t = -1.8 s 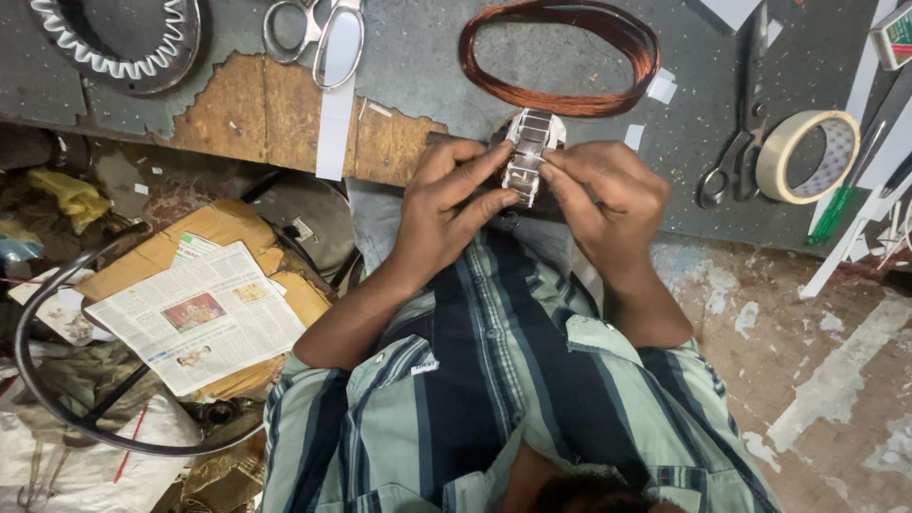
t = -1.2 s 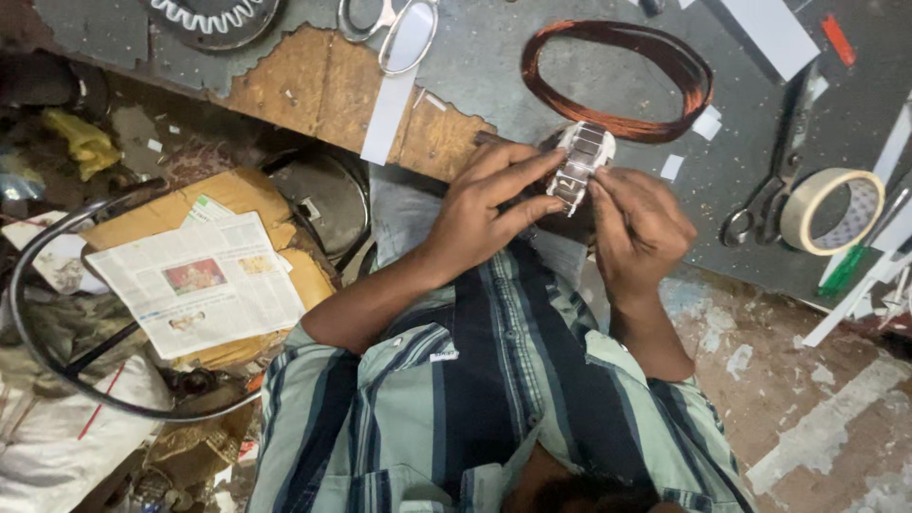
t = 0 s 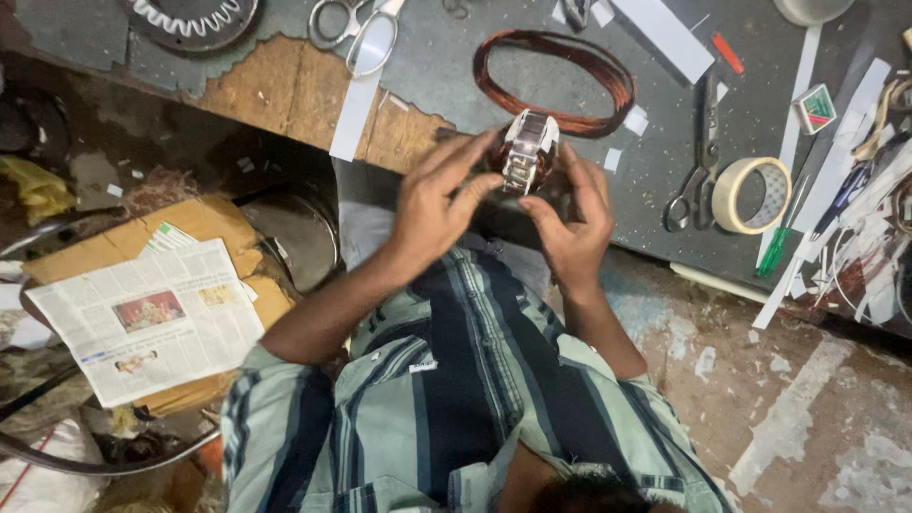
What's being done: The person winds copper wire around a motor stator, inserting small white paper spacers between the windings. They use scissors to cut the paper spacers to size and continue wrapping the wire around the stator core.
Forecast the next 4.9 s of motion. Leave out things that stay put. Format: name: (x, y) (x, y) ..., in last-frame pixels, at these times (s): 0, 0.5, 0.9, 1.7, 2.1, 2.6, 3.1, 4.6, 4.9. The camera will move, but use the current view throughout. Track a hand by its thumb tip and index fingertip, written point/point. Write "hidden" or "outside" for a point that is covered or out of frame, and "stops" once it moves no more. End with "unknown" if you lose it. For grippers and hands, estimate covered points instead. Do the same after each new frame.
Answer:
motor stator with shaft and white paper inserts: (526, 151) (535, 155) (539, 165) (535, 154) (540, 163) (530, 158) (536, 155) (542, 173) (541, 170)
left hand: (497, 176)/(492, 129) (507, 183)/(515, 148) (514, 178)/(509, 146) (521, 213)/(479, 143) (529, 205)/(472, 135) (519, 203)/(474, 136) (475, 132)/(516, 115) (526, 135)/(558, 122) (528, 139)/(552, 129)
right hand: (524, 194)/(565, 146) (545, 195)/(556, 161) (552, 189)/(577, 167) (518, 206)/(563, 122) (518, 204)/(564, 156) (509, 202)/(570, 124) (572, 166)/(579, 150) (579, 170)/(583, 169) (573, 157)/(581, 162)

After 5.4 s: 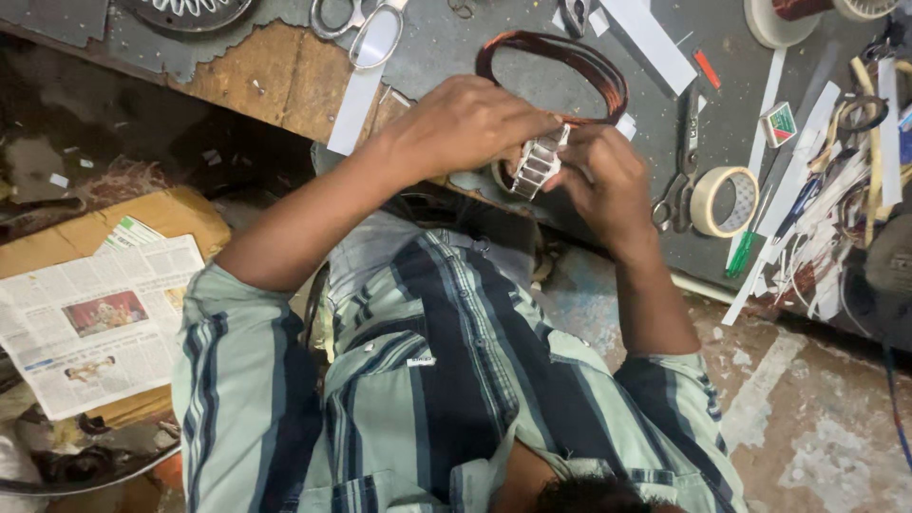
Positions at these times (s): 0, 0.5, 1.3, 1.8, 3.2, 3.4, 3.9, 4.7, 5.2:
motor stator with shaft and white paper inserts: (537, 161) (495, 170) (511, 147) (507, 140) (519, 145) (518, 146) (524, 138) (523, 129) (533, 134)
copper wire coil: (551, 80) (551, 80) (551, 80) (551, 80) (551, 80) (551, 80) (564, 69) (604, 34) (590, 33)
green-handled screwdriver: (748, 234) (748, 234) (660, 211) (580, 190) (588, 162) (585, 163) (669, 173) (769, 184) (769, 184)
left hand: (519, 153)/(555, 116) (483, 206)/(462, 155) (505, 180)/(482, 159) (505, 179)/(479, 154) (509, 182)/(486, 108) (512, 180)/(495, 102) (574, 33)/(556, 9) (572, 23)/(588, 5) (478, 56)/outside
right hand: (545, 172)/(568, 155) (654, 200)/(682, 180) (649, 234)/(646, 225) (557, 212)/(539, 181) (590, 185)/(556, 153) (589, 184)/(559, 153) (746, 184)/(757, 160) (490, 178)/(540, 99) unknown

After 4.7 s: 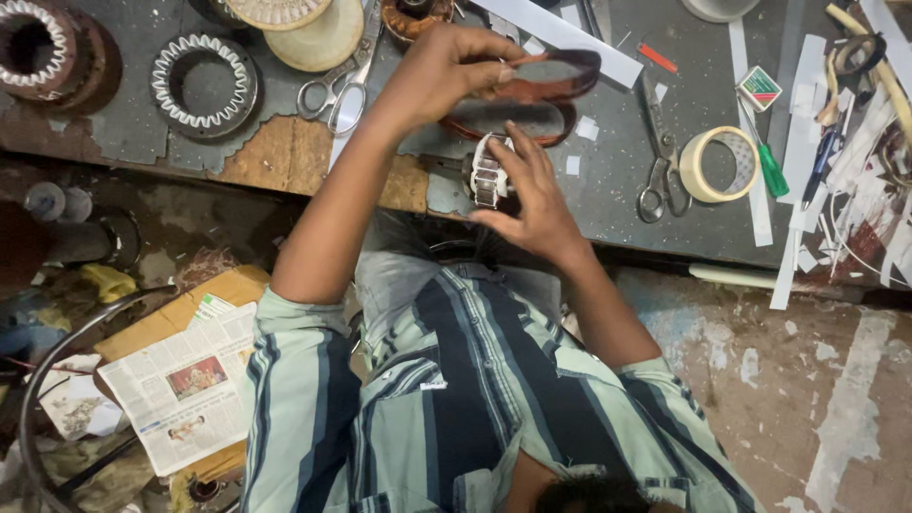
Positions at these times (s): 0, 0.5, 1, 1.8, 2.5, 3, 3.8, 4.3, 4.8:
copper wire coil: (530, 77) (495, 86) (495, 81) (506, 116) stops
large silver scissors: (348, 77) (348, 77) (348, 77) (348, 77) (348, 77) (348, 77) (348, 77) (348, 77) (340, 137)
long white paper strip: (345, 125) (345, 125) (345, 125) (358, 175) (335, 249) (366, 234) (271, 320) (321, 285) (340, 288)
left hand: (505, 76)/(516, 57) (417, 128)/(426, 62) (414, 117)/(404, 72) (336, 263)/(346, 263) (308, 229)/(309, 221) (305, 189)/(310, 189) (254, 304)/(248, 298) (323, 281)/(323, 270) (339, 286)/(340, 275)

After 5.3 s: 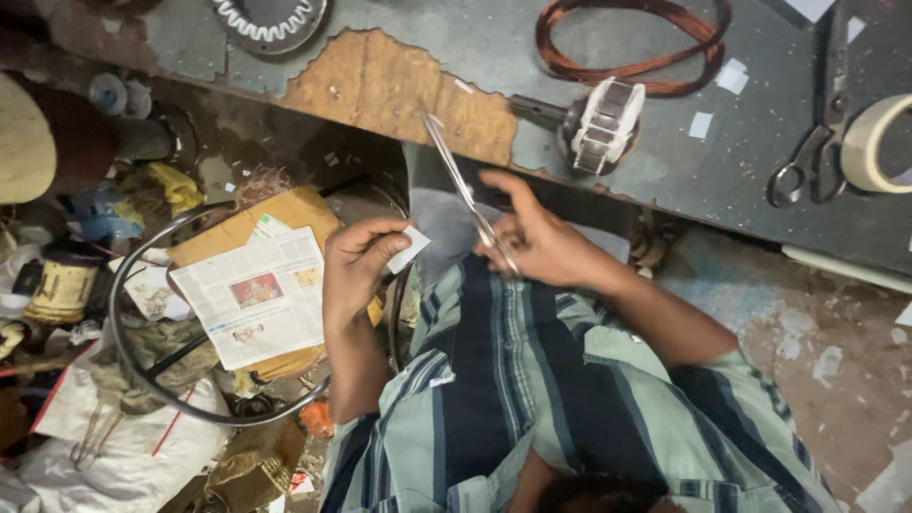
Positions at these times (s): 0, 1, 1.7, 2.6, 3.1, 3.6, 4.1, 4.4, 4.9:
large silver scissors: (473, 207) (818, 227) (758, 187) (723, 202) (630, 263) (634, 266) (733, 231) (634, 267) (628, 264)
long white paper strip: (408, 248) (674, 266) (618, 233) (609, 225) (618, 210) (610, 208) (629, 265) (619, 206) (608, 206)
left hand: (407, 241)/(409, 226) (637, 351)/(643, 360) (616, 229)/(623, 204) (602, 223)/(611, 205) (613, 210)/(617, 190) (610, 207)/(615, 191) (609, 255)/(628, 243) (600, 210)/(604, 189) (596, 208)/(601, 190)
right hand: (492, 254)/(490, 184) (676, 269)/(681, 247) (640, 243)/(639, 231) (634, 261)/(630, 257) (603, 318)/(609, 309) (611, 312)/(618, 312) (643, 278)/(637, 281) (604, 323)/(605, 303) (601, 311)/(611, 313)

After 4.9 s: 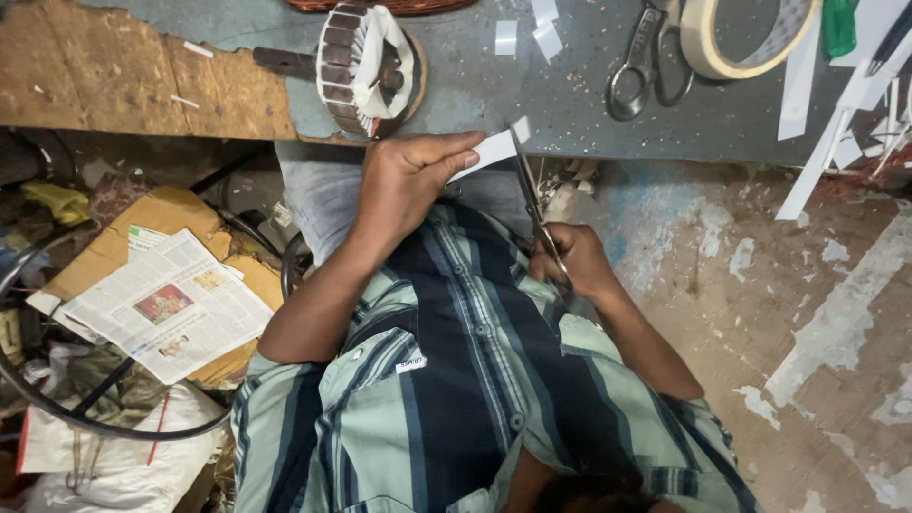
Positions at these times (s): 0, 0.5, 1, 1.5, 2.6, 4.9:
large silver scissors: (534, 211) (536, 208) (608, 153) (535, 210) (528, 209) outside
long white paper strip: (487, 151) (504, 151) (539, 208) (480, 148) (476, 151) outside
left hand: (474, 157)/(476, 133) (497, 154)/(498, 129) (513, 213)/(535, 195) (467, 156)/(474, 133) (479, 152)/(482, 129) outside
right hand: (533, 257)/(543, 258) (536, 261)/(539, 251) (545, 215)/(548, 213) (529, 262)/(530, 241) (530, 260)/(534, 250) outside

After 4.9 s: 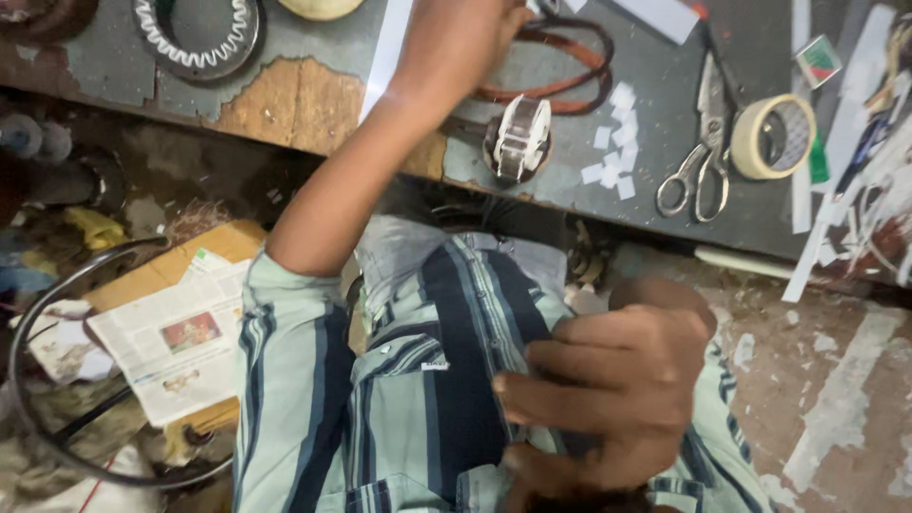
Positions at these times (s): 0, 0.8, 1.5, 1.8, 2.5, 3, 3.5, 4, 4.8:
copper wire coil: (544, 64) (548, 62) (547, 25) (537, 77) (526, 30) (553, 113) (542, 142) (544, 136) (550, 142)
left hand: (528, 18)/(510, 7) (542, 21)/(530, 8) (513, 20)/(523, 3) (488, 90)/(505, 37) (442, 92)/(414, 46) (495, 156)/(504, 139) (484, 168)/(500, 158) (493, 164)/(496, 158) (495, 166)/(497, 161)
right hand: (516, 450)/(513, 440) (501, 268)/(503, 252) (584, 148)/(592, 140) (549, 18)/outside outside (703, 69)/(658, 73) (542, 194)/(547, 165) (541, 211)/(556, 203) (544, 181)/(556, 166)

